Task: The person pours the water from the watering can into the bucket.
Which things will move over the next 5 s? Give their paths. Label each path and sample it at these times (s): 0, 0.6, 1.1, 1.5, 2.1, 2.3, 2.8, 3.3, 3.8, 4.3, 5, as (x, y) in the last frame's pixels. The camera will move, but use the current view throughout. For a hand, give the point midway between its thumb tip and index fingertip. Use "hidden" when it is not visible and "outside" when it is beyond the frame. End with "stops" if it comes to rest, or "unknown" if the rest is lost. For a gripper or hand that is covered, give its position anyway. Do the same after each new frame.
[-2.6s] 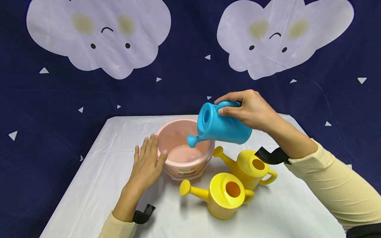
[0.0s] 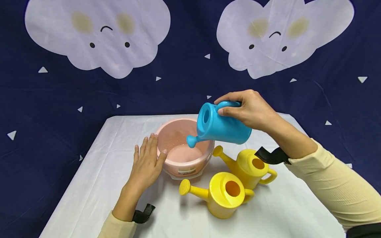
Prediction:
blue watering can: (224, 124) (224, 124) (225, 123) (228, 122) (231, 121) (232, 121) (234, 121) (236, 121) (240, 121) (245, 122) (250, 126)
right hand: (218, 107) (218, 107) (222, 105) (228, 103) (236, 103) (238, 103) (244, 104) (248, 105) (255, 107) (262, 110) (269, 116)

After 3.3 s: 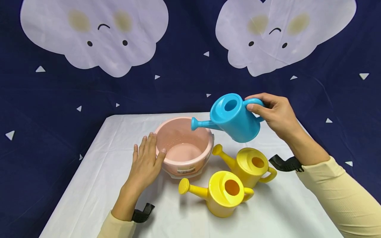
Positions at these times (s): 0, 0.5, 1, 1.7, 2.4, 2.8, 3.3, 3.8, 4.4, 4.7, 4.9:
blue watering can: (236, 119) (240, 119) (245, 120) (250, 124) (254, 125) (253, 128) (250, 132) (244, 135) (240, 137) stops
right hand: (248, 104) (254, 105) (262, 108) (269, 114) (274, 119) (273, 122) (268, 127) (261, 131) (256, 134) stops

